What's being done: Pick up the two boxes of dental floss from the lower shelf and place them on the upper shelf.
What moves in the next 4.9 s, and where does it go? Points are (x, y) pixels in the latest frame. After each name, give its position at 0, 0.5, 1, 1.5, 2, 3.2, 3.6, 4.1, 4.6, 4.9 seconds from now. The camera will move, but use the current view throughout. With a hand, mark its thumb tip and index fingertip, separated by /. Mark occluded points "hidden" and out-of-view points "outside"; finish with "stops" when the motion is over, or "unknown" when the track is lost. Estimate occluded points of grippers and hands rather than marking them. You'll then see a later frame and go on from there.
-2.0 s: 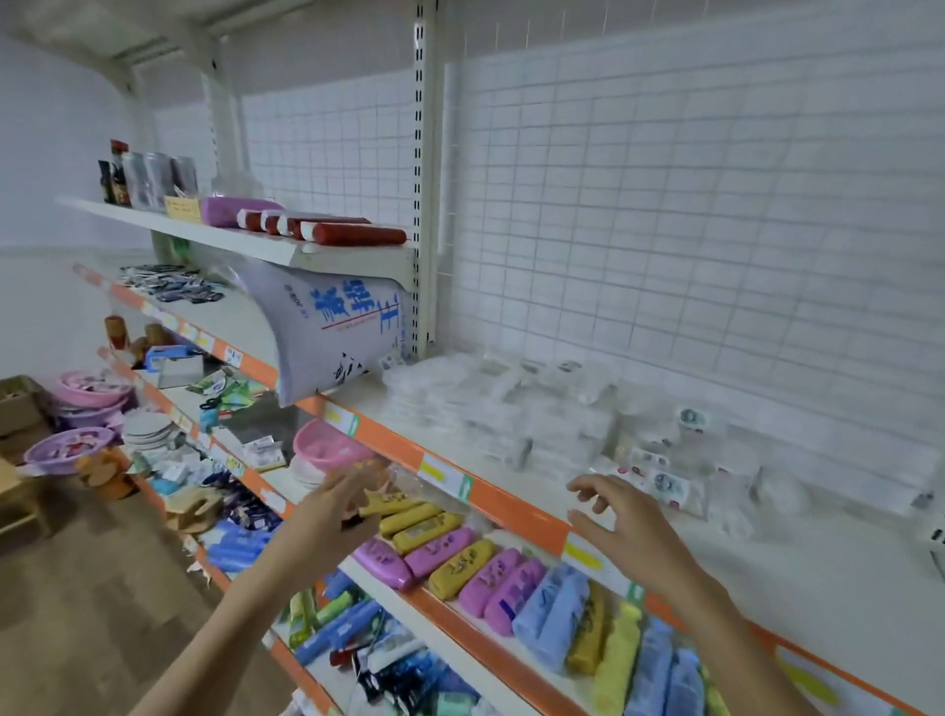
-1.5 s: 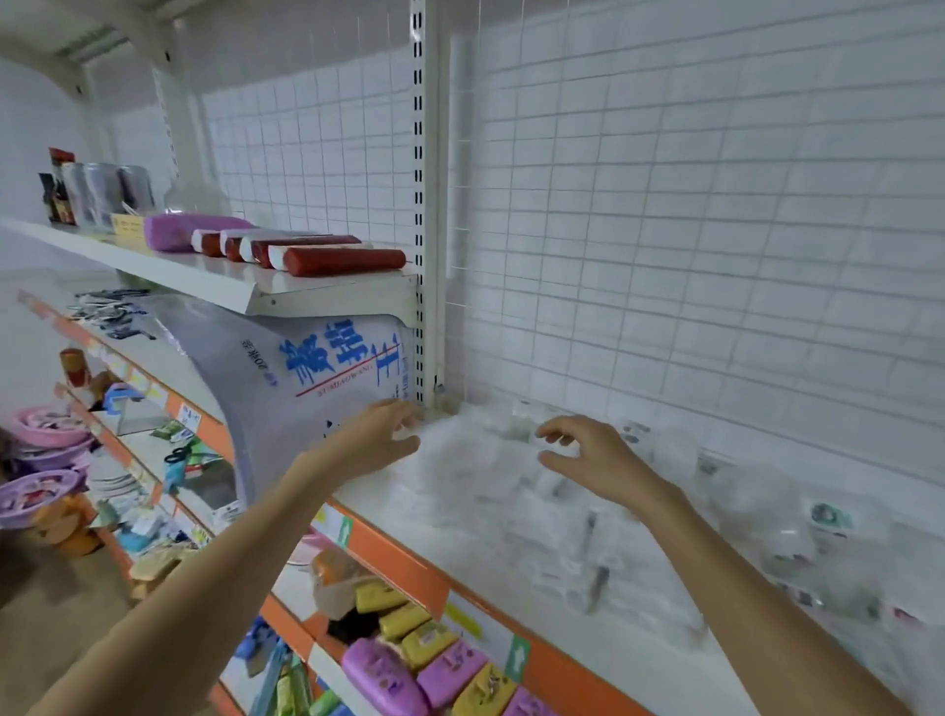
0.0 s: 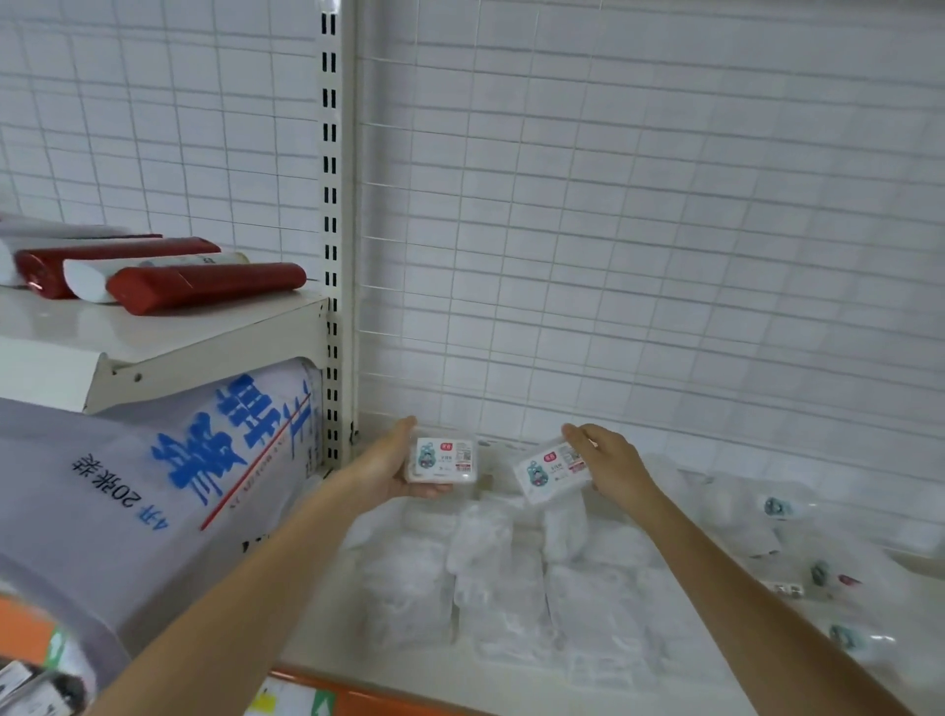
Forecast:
clear dental floss box: (443, 459) (455, 482) (469, 489) (510, 476) (892, 694) outside outside outside outside outside
clear dental floss box: (552, 469) (559, 481) (567, 490) (689, 533) outside outside outside outside stops
left hand: (415, 418)/(443, 453) (428, 415)/(446, 459) (453, 527)/(456, 467) (480, 510)/(499, 444) outside/(878, 634) outside outside outside outside outside
right hand: (564, 425)/(562, 453) (562, 484)/(561, 463) (582, 522)/(573, 465) (690, 580)/(705, 503) outside outside outside outside outside outside

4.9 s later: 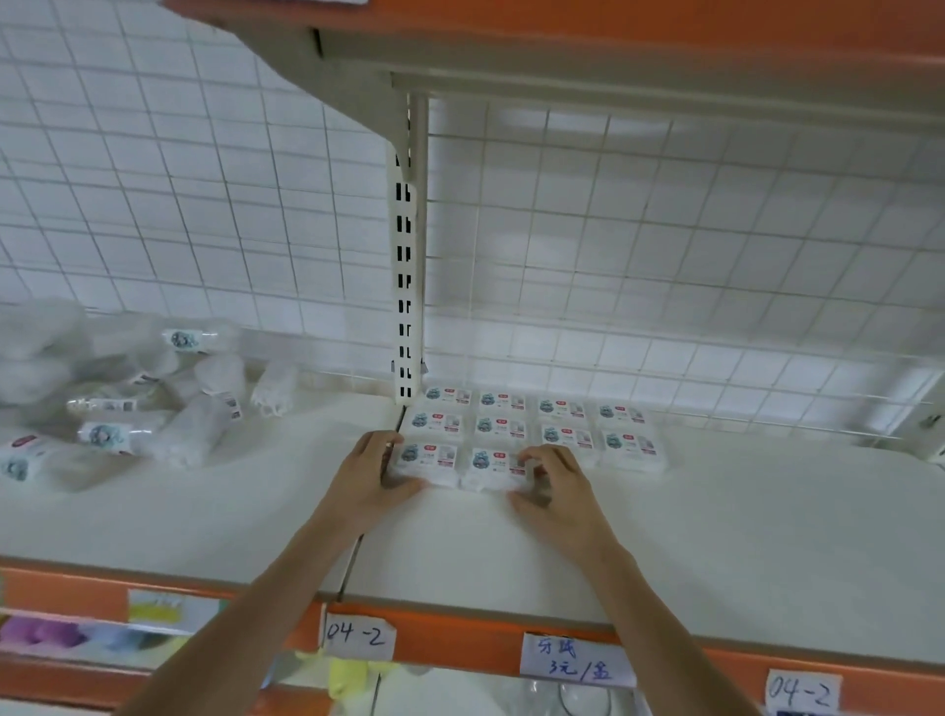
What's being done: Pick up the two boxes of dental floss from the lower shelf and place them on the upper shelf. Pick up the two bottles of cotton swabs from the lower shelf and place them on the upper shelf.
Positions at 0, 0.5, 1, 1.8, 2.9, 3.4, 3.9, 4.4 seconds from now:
clear cotton swab bottle: hidden hidden hidden hidden hidden hidden (105, 376) (56, 307)
clear cotton swab bottle: hidden hidden hidden hidden hidden hidden (181, 361) (146, 320)
left hand: (427, 483)/(399, 438) (374, 489)/(375, 459) outside outside (48, 377)/(67, 347) (106, 415)/(119, 370) (102, 368)/(134, 344) (56, 274)/(72, 275)
right hand: (510, 496)/(516, 460) (548, 521)/(556, 471) outside outside (130, 369)/(137, 340) (207, 387)/(199, 365) (164, 391)/(184, 351) (123, 287)/(164, 294)

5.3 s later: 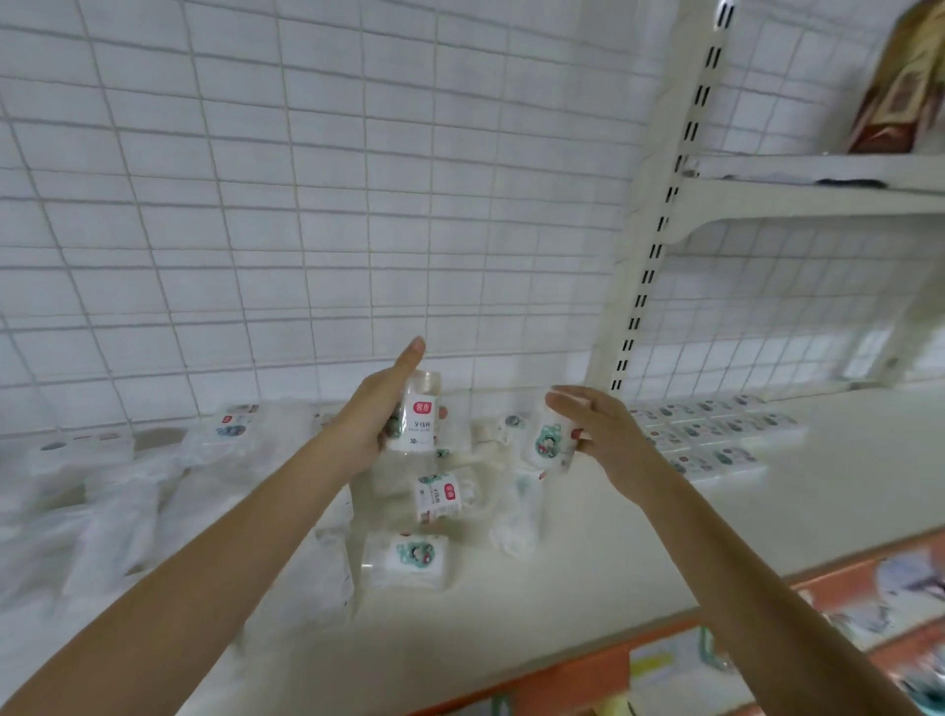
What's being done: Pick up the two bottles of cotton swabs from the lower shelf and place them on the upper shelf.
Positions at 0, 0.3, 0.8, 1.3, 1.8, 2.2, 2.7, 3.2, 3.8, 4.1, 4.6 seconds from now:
clear cotton swab bottle: (418, 413) (581, 451) outside outside outside (899, 393) (836, 392) (820, 386) stops
clear cotton swab bottle: (551, 434) (733, 487) outside outside outside outside (840, 390) (827, 384) stops
left hand: (429, 342)/(441, 385) (594, 410)/(596, 422) outside outside outside (927, 379)/(883, 367) (855, 387)/(827, 370) (831, 381)/(810, 369) (835, 382)/(795, 367) (860, 408)/(839, 393) outside/(937, 465)
right hand: (546, 398)/(544, 392) (735, 442)/(719, 436) outside outside outside outside (865, 385)/(841, 370) (848, 377)/(832, 363) (858, 377)/(842, 363) (923, 414)/(901, 397) outside

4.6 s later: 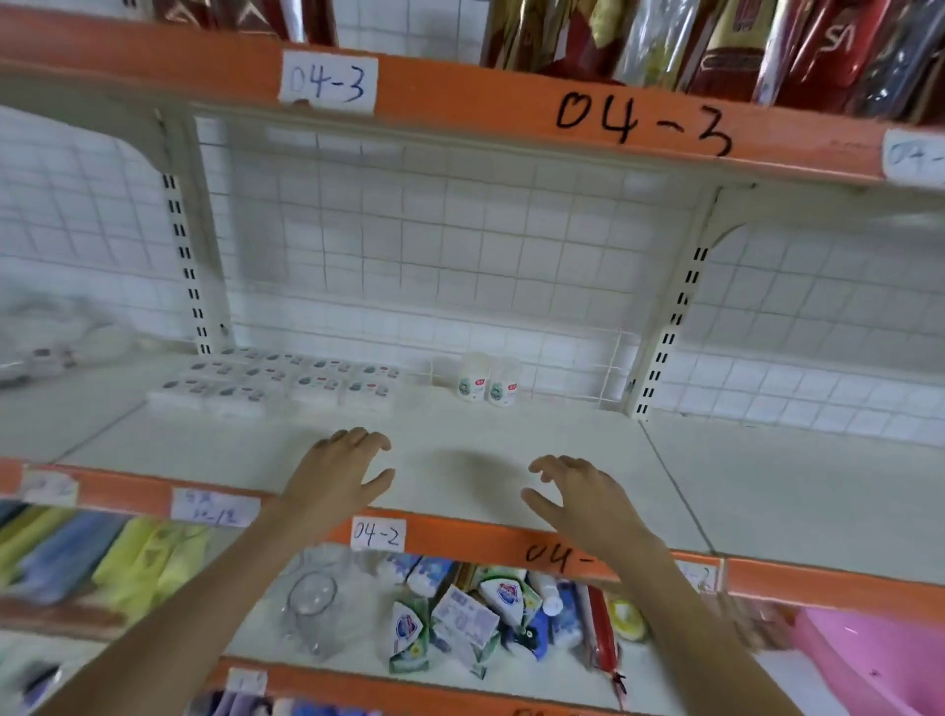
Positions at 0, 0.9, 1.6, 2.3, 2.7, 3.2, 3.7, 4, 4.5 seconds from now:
clear cotton swab bottle: hidden hidden hidden outside outside outside (16, 285) outside outside
left hand: (396, 463)/(389, 442) outside outside outside outside outside outside outside outside
right hand: (521, 480)/(525, 455) outside outside outside outside outside/(20, 299) (22, 273)/(41, 281) outside/(28, 272) outside/(20, 278)

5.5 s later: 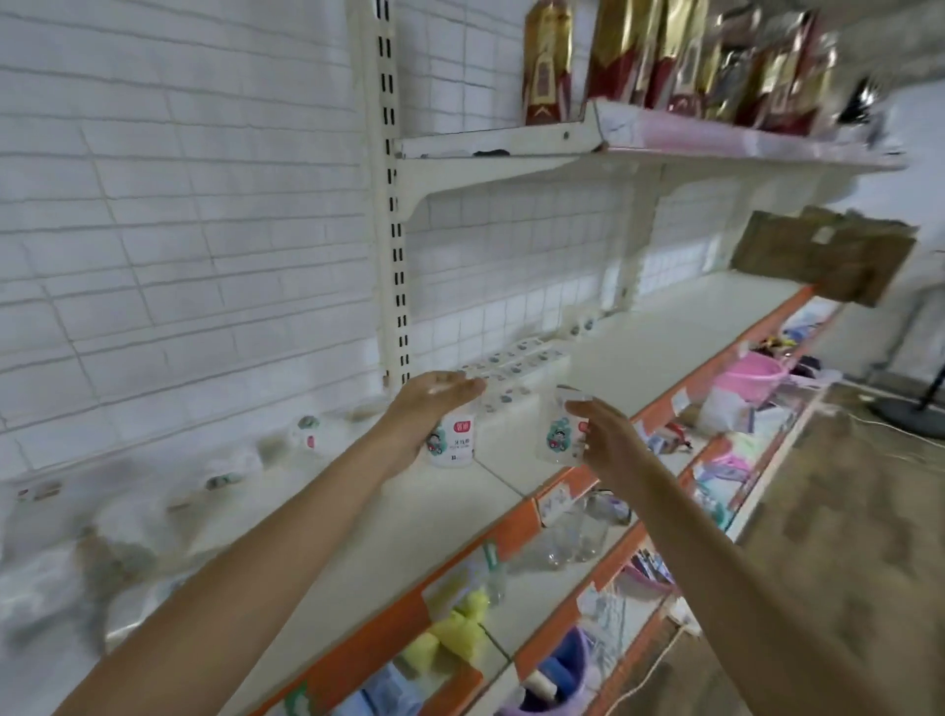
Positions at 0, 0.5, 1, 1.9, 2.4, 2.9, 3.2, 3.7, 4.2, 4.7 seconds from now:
clear cotton swab bottle: (452, 430) (701, 430) (712, 382) (621, 311) (596, 315) (592, 315) (591, 315) (601, 313) stops
clear cotton swab bottle: (565, 428) (818, 431) (809, 391) (656, 297) (615, 304) (614, 305) stops
left hand: (491, 383)/(477, 389) (736, 407)/(709, 393) (734, 367)/(729, 355) (640, 301)/(620, 288) (610, 302)/(589, 293) (604, 302)/(585, 293) (603, 302)/(584, 294) (627, 311)/(611, 312) (679, 364)/(658, 370) (777, 499)/(750, 505)
right hand: (560, 411)/(552, 400) (813, 417)/(799, 397) (807, 381)/(791, 368) (659, 293)/(649, 282) (619, 304)/(604, 291) (614, 303)/(607, 292) (612, 303)/(604, 293) (650, 311)/(641, 304) (706, 338)/(692, 329) (749, 417)/(723, 409)

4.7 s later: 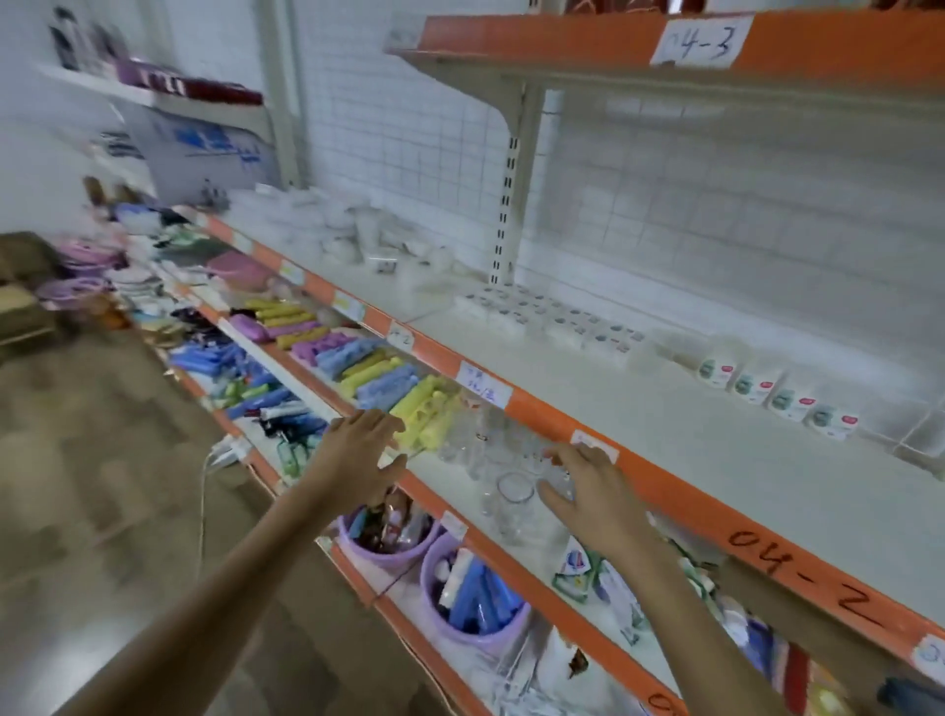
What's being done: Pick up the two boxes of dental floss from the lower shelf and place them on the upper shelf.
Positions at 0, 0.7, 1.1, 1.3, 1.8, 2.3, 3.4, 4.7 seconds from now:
clear dental floss box: hidden hidden hidden hidden hidden hidden (294, 205) (311, 244)
clear dental floss box: hidden hidden hidden hidden hidden (311, 216) (315, 213) (325, 293)
left hand: (403, 459)/(396, 436) (147, 345)/(150, 325) (195, 297)/(200, 280) (212, 256)/(215, 239) (263, 216)/(266, 194) (281, 217)/(293, 201) (287, 203)/(299, 194) (293, 248)/(328, 236)
right hand: (539, 471)/(541, 442) (276, 339)/(287, 321) (293, 280)/(301, 267) (296, 240)/(302, 229) (295, 221)/(303, 207) (298, 224)/(309, 208) (304, 220)/(322, 207) (307, 304)/(343, 283)

